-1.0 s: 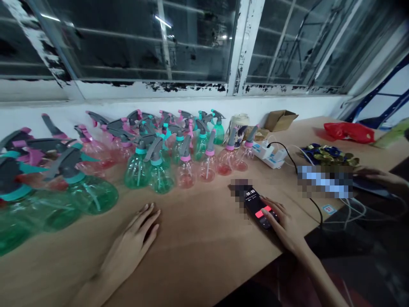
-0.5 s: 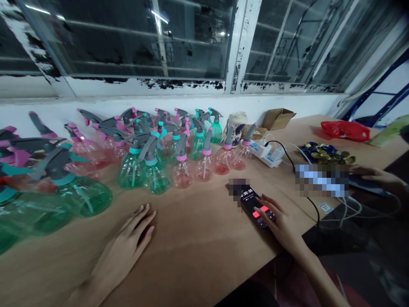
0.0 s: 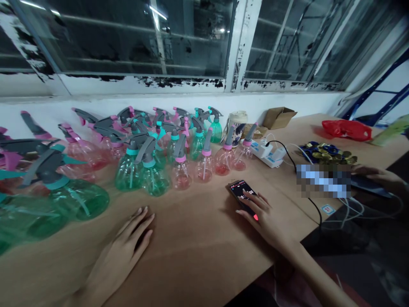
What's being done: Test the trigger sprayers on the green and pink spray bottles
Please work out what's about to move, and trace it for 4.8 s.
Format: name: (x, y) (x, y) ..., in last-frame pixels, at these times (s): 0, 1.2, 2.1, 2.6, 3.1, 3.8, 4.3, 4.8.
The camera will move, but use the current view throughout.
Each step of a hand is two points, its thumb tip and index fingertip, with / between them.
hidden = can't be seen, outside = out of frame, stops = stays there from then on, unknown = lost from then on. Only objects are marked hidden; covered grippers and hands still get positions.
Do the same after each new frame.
left hand: (150, 236)/(154, 216) (150, 237)/(155, 218) (148, 239)/(153, 220) (128, 256)/(140, 233) outside outside outside (85, 292)/(72, 273)
right hand: (241, 212)/(239, 199) (225, 217)/(222, 198) (242, 233)/(239, 211) (231, 239)/(226, 215) (145, 291)/(147, 255) (157, 290)/(182, 294) (165, 282)/(172, 256) (151, 179)/(154, 174)

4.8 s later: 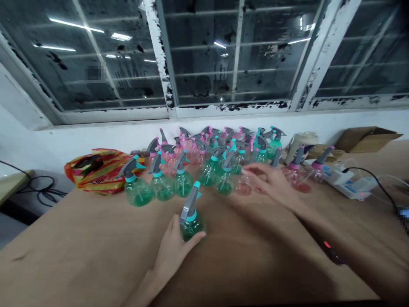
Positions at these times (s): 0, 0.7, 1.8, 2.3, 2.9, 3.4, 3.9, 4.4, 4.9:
green spray bottle with grey and teal trigger: (191, 223) (164, 227) (172, 223) (217, 219) (224, 217) (222, 217) (221, 219) stops
left hand: (199, 229)/(189, 217) (175, 233)/(165, 219) (185, 207)/(181, 189) (221, 202)/(227, 191) (227, 201)/(231, 200) (225, 202)/(229, 194) (225, 202)/(230, 198) (225, 204)/(230, 193) (226, 202)/(229, 202)
right hand: (245, 173)/(240, 171) (201, 167)/(202, 165) (233, 185)/(229, 178) (226, 215)/(221, 209) stops

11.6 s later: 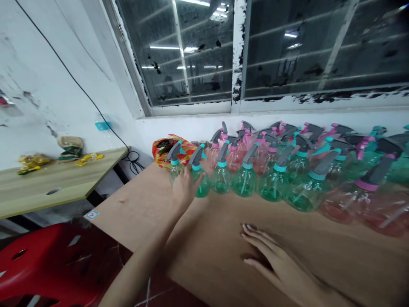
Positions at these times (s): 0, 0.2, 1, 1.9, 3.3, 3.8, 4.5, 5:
green spray bottle with grey and teal trigger: (199, 180) (214, 187) (336, 242) hidden (307, 220) (310, 220) stops
right hand: (251, 263)/(242, 236) (254, 261)/(243, 235) (333, 278)/(315, 217) (313, 255)/(304, 217) (320, 249)/(305, 222) (321, 249)/(306, 221) (327, 250)/(310, 222) (328, 250)/(311, 223)

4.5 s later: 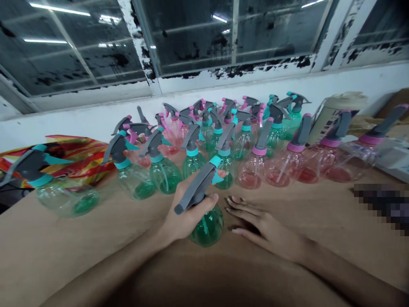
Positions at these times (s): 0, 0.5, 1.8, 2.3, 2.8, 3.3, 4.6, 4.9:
green spray bottle with grey and teal trigger: (205, 219) (207, 216) (205, 222) (205, 227) (174, 233) (81, 232) (103, 185) (103, 185)
green spray bottle with grey and teal trigger: (135, 178) (135, 178) (135, 178) (135, 178) (135, 178) (135, 178) (134, 187) (115, 230)
left hand: (216, 193)/(222, 178) (213, 193)/(215, 187) (217, 193)/(221, 188) (221, 200)/(220, 184) (183, 224)/(180, 210) (76, 214)/(69, 212) (1, 234)/(3, 208) (93, 229)/(77, 197)
right hand: (238, 233)/(226, 208) (239, 233)/(227, 208) (239, 231)/(227, 211) (237, 231)/(227, 212) (239, 232)/(228, 212) (254, 239)/(243, 220) (110, 187)/(137, 171) (92, 237)/(127, 207)

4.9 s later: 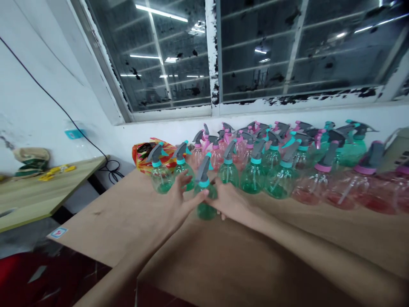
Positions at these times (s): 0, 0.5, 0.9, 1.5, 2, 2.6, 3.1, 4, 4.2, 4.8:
green spray bottle with grey and teal trigger: (206, 199) (244, 235) (256, 217) (264, 209) (264, 210) (261, 213) (263, 210) (261, 212) (262, 209) (261, 207)
left hand: (204, 191)/(189, 171) (249, 208)/(257, 191) (260, 193)/(271, 179) (270, 191)/(278, 189) (276, 191)/(282, 181) (267, 188)/(270, 190) (271, 187)/(273, 181) (270, 187)/(270, 185) (272, 185)/(272, 182) (270, 187)/(261, 193)
right hand: (198, 197)/(208, 187) (242, 256)/(247, 220) (297, 227)/(288, 215) (297, 225)/(287, 213) (302, 225)/(290, 215) stops

